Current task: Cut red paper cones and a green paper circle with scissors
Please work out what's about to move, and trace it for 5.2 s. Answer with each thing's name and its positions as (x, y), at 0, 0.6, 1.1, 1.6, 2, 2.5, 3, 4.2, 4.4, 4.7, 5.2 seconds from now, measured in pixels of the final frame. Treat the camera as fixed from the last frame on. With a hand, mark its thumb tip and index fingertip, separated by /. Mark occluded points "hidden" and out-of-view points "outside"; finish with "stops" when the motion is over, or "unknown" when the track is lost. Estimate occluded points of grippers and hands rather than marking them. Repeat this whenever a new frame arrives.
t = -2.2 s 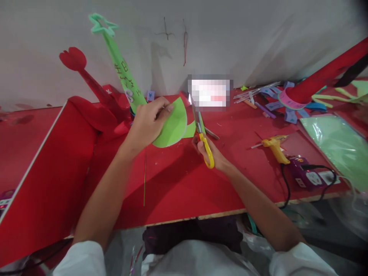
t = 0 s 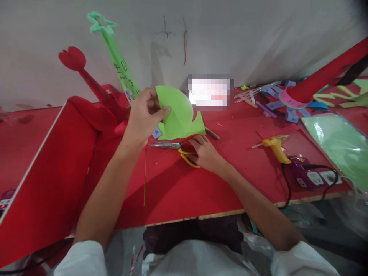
green paper circle: (177, 111) (191, 128) (202, 130) (202, 131) (193, 125) (192, 127) (188, 136) (186, 133) (183, 138) stops
yellow and red handled scissors: (179, 149) (191, 162) stops
left hand: (176, 106)/(163, 100) (188, 124)/(182, 121) (202, 124)/(197, 125) (203, 134)/(196, 128) (180, 122)/(175, 121) (166, 114)/(168, 108) (180, 126)/(180, 126) (174, 133)/(167, 139) (168, 138)/(161, 149) (167, 138)/(161, 149) (162, 135)/(161, 147)
right hand: (187, 154)/(185, 144) (197, 135)/(200, 133) (200, 134)/(202, 131) (198, 134)/(198, 136) (212, 122)/(214, 129) (212, 123)/(213, 130) (203, 129)/(204, 131) (201, 130)/(208, 141) (197, 132)/(206, 143) (195, 133)/(202, 143) (194, 134)/(201, 143)

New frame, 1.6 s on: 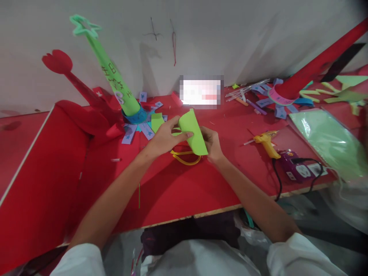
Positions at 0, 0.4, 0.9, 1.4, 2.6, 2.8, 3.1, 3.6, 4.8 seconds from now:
green paper circle: (193, 131) (185, 125) (184, 127) (180, 136) (179, 134) (175, 139) stops
left hand: (194, 134)/(187, 128) (172, 123)/(167, 122) (157, 116)/(160, 109) (172, 127)/(172, 126) (166, 134)/(160, 141) (160, 139)/(154, 150) (159, 139)/(154, 150) (154, 137)/(154, 149) (154, 138)/(154, 147)
right hand: (190, 134)/(191, 136) (203, 121)/(206, 129) (203, 122)/(205, 129) (195, 129)/(196, 131) (192, 130)/(201, 140) (189, 132)/(198, 142) (187, 133)/(195, 142) (186, 134)/(194, 142) (189, 133)/(195, 142)

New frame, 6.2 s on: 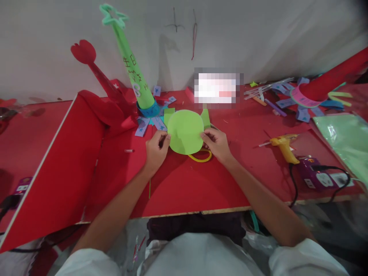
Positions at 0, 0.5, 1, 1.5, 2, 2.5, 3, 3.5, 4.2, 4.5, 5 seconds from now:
left hand: (169, 136)/(167, 141) (168, 134)/(166, 140) (168, 134)/(165, 139) (168, 134)/(166, 139) (168, 134)/(166, 137) (168, 133)/(167, 134) stops

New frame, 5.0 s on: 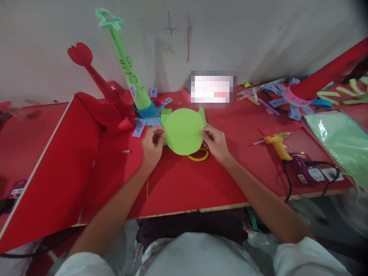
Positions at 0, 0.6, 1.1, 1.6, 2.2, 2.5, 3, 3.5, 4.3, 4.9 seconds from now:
green paper circle: (184, 132) (184, 131) (185, 138) (191, 131) (184, 139) (183, 140) (183, 140) (184, 138) (181, 142) (183, 133)
left hand: (165, 133)/(163, 131) (165, 133)/(162, 130) (171, 135)/(168, 137) (180, 143)/(174, 143) (183, 144)/(180, 139) (179, 141)/(177, 143) (178, 139)/(171, 145) (186, 145)/(176, 157) (168, 132)/(164, 144) (171, 133)/(166, 143)
right hand: (199, 131)/(201, 137) (198, 131)/(202, 137) (198, 133)/(202, 136) (194, 137)/(195, 131) (190, 143)/(194, 127) (190, 143)/(194, 146) (192, 141)/(195, 144) (194, 138)/(196, 141) (190, 144)/(196, 149) (194, 137)/(196, 138)

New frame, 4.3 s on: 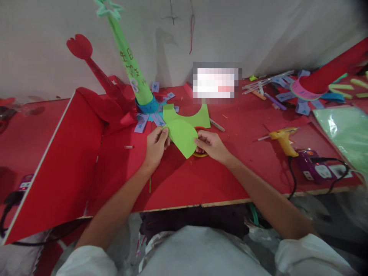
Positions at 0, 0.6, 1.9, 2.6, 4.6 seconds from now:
green paper circle: (183, 137) (185, 128) (181, 131) (181, 137) hidden
left hand: (170, 127)/(166, 140) (173, 128)/(168, 139) (188, 143)/(179, 153) (192, 148)/(186, 155) unknown
right hand: (193, 139)/(199, 145) (196, 133)/(198, 133) (190, 141)/(198, 142) (194, 137)/(193, 137) (195, 137)/(194, 139)

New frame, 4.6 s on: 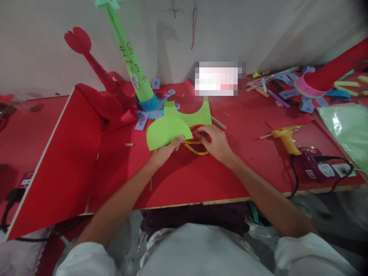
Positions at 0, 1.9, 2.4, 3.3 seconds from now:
green paper circle: hidden (151, 101) (158, 99) (171, 96)
yellow and red handled scissors: (189, 143) (205, 132) (210, 127) (209, 129)
right hand: (196, 135)/(195, 136) (201, 147)/(197, 145) (208, 135)/(200, 138) (205, 137)/(203, 139)

